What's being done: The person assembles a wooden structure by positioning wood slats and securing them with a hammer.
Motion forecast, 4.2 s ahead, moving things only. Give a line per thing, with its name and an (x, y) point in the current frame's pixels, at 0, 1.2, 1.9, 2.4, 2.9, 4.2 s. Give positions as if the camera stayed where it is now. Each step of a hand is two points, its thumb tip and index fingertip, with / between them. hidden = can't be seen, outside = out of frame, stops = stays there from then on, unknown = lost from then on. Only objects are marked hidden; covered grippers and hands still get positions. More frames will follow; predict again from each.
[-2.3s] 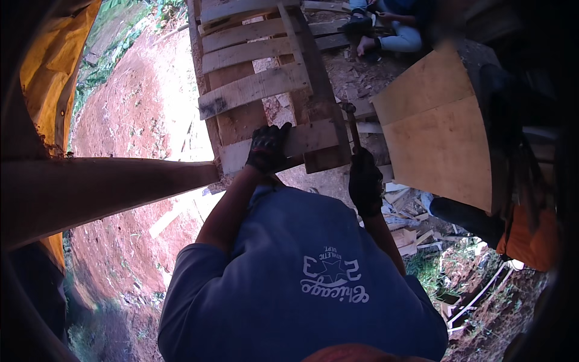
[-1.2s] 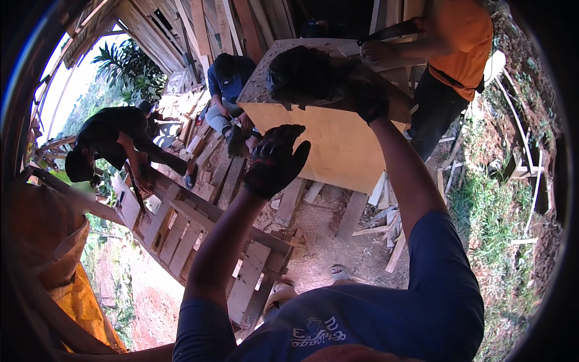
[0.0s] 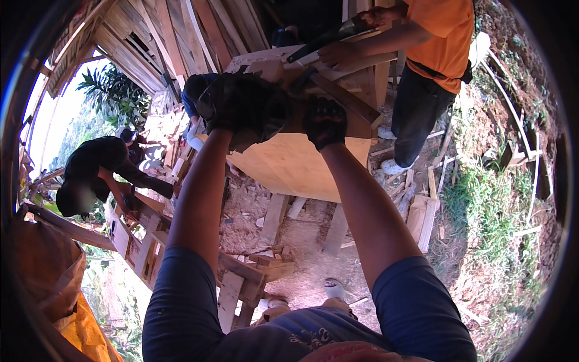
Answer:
left hand: (260, 88)/(252, 76) (231, 91)/(227, 83) (237, 102)/(234, 95) (198, 276)/(192, 265) (229, 288)/(228, 282) (239, 282)/(239, 280)
right hand: (313, 110)/(314, 107) (312, 107)/(314, 108) (319, 106)/(320, 104) (332, 95)/(329, 80) (324, 90)/(321, 73) (310, 101)/(308, 83)

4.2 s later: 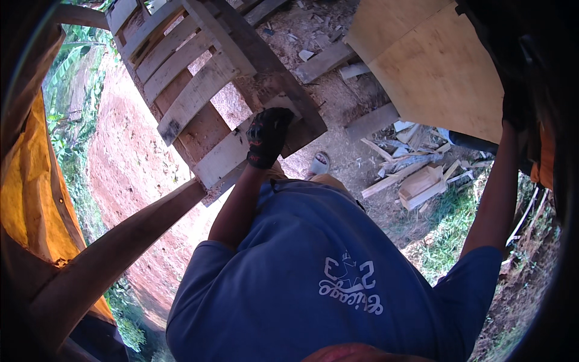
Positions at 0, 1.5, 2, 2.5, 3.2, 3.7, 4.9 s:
claw hammer with wooden handle: hidden hidden hidden hidden hidden (336, 128) (325, 142)
left hand: (288, 118)/(287, 114) (291, 116)/(289, 113) (291, 120)/(291, 114) (293, 118)/(293, 114) (301, 119)/(299, 115) (304, 118)/(304, 110) (303, 117)/(303, 114)
right hand: (514, 76)/(527, 72) (513, 78)/(521, 70) (513, 79)/(520, 69) (511, 74)/(515, 62) (522, 138)/(526, 126) (345, 158)/(347, 148) (333, 165)/(334, 153)

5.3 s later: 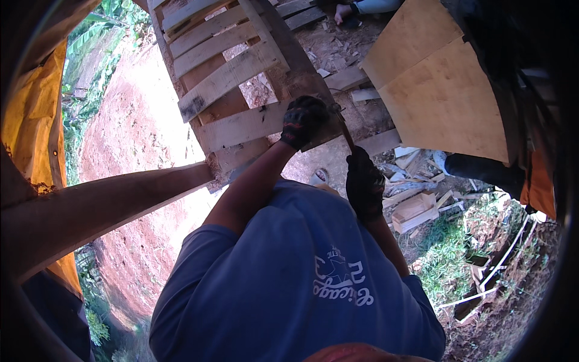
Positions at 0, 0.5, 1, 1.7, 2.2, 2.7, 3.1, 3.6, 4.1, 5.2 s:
claw hammer with wooden handle: (346, 134) (345, 134) (358, 138) (349, 128) (348, 131) (350, 131) (357, 124) (357, 126) (361, 126) (356, 131)
short wooden slat: (255, 124) (255, 124) (260, 124) (263, 122) (263, 123) (265, 124) (264, 124) (264, 124) (269, 125) (270, 128)
left hand: (325, 118)/(323, 115) (325, 118)/(324, 114) (317, 128)/(315, 108) (275, 131)/(293, 94) (278, 129)/(292, 98) (276, 132)/(294, 97) (274, 131)/(293, 97) (276, 131)/(293, 97) (287, 139)/(289, 98) (293, 132)/(294, 101)
right hand: (351, 160)/(354, 149) (349, 159)/(351, 155) (358, 166)/(360, 160) (351, 155)/(355, 146) (350, 159)/(354, 149) (352, 160)/(358, 150) (359, 157)/(363, 147) stops

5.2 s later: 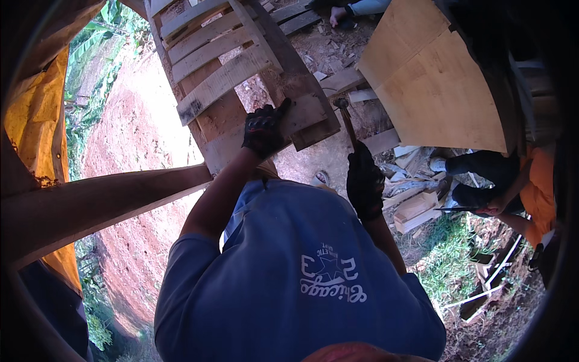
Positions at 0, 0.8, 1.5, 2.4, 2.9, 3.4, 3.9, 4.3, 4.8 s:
claw hammer with wooden handle: (349, 127) (359, 128) (353, 126) (332, 108) (351, 93) (345, 99) (369, 110) (368, 127) (360, 122)
short wooden slat: (266, 129) (263, 130) (262, 131) (265, 130) (264, 130) (265, 130) (267, 123) (258, 117) (260, 126)
left hand: (288, 131)/(287, 100) (287, 130)/(287, 99) (286, 128)/(285, 100) (295, 134)/(288, 99) (294, 134)/(286, 99) (295, 134)/(286, 100) (276, 133)/(285, 101) (254, 130)/(271, 121) (265, 138)/(274, 118)
right hand: (351, 156)/(356, 143) (353, 159)/(361, 145) (352, 158)/(358, 144) (345, 130)/(347, 124) (350, 126)/(354, 117) (347, 126)/(350, 116) (368, 142)/(370, 134) (368, 153)/(369, 147) (361, 151)/(364, 144)

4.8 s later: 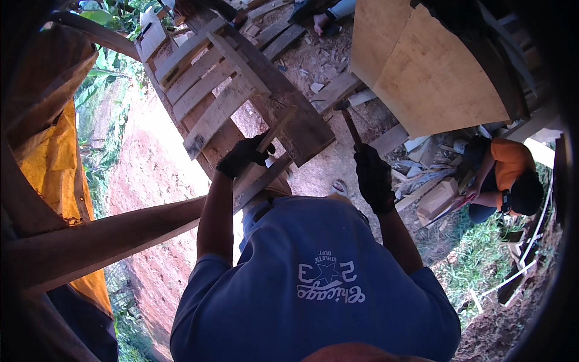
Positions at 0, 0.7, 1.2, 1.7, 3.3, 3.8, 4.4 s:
claw hammer with wooden handle: (352, 129) (333, 143) (339, 127) (364, 126) (294, 112) (309, 117) (326, 110)
short wooden slat: (260, 149) (261, 157) (261, 156) (261, 148) (200, 101) (196, 84) (200, 92)
left hand: (266, 161)/(273, 139) (287, 154)/(276, 122) (289, 153)/(276, 122) (279, 152)/(266, 118) (216, 83)/(198, 74) (200, 62)/(197, 71) (206, 65)/(204, 77)
right hand: (358, 156)/(360, 148) (346, 167)/(346, 152) (345, 160)/(347, 147) (368, 160)/(369, 151) (308, 121)/(310, 121) (315, 131)/(316, 122) (251, 119)/(240, 93)

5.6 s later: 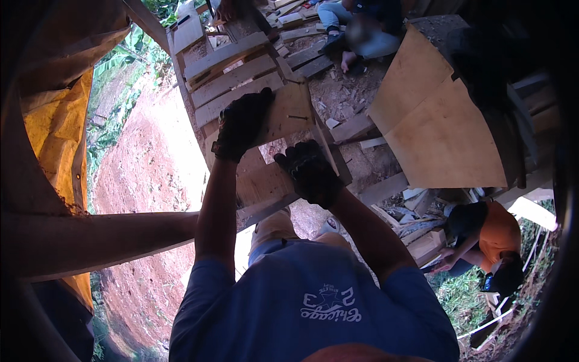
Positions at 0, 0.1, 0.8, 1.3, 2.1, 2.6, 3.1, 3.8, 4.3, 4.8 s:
claw hammer with wooden handle: (352, 154) (352, 154) (352, 154) (354, 143) (340, 154) (357, 153) (373, 152) (392, 165) (295, 92) hidden
short wooden slat: (260, 120) (270, 148) (273, 186) (279, 194) (274, 192) (281, 204) (294, 229) (314, 259) (292, 167) (294, 160)
L-shaped piece of slat and thin batten: (276, 181) (285, 187) (303, 196) (303, 196) (309, 195) (314, 216) (330, 227) (349, 227) (332, 162) (324, 106)
metal nail: (297, 117) (314, 142) (311, 170) (311, 174) (311, 180) (326, 186) (327, 196) (379, 235) (321, 104) (290, 127)
left hand: (259, 108)/(266, 88) (276, 137)/(284, 119) (284, 153)/(279, 172) (303, 171)/(292, 179) (296, 176)/(281, 183) (308, 186)/(301, 190) (313, 199)/(310, 203) (349, 231)/(334, 223) (303, 133)/(295, 126) (277, 154)/(260, 143)
right hand: (292, 172)/(281, 156) (304, 180)/(296, 165) (349, 176)/(350, 159) (359, 146)/(360, 143) (342, 160)/(341, 151) (336, 161)/(348, 157) (369, 167)/(363, 170) (382, 191)/(374, 172) (292, 84)/(287, 95) (303, 87)/(301, 83)

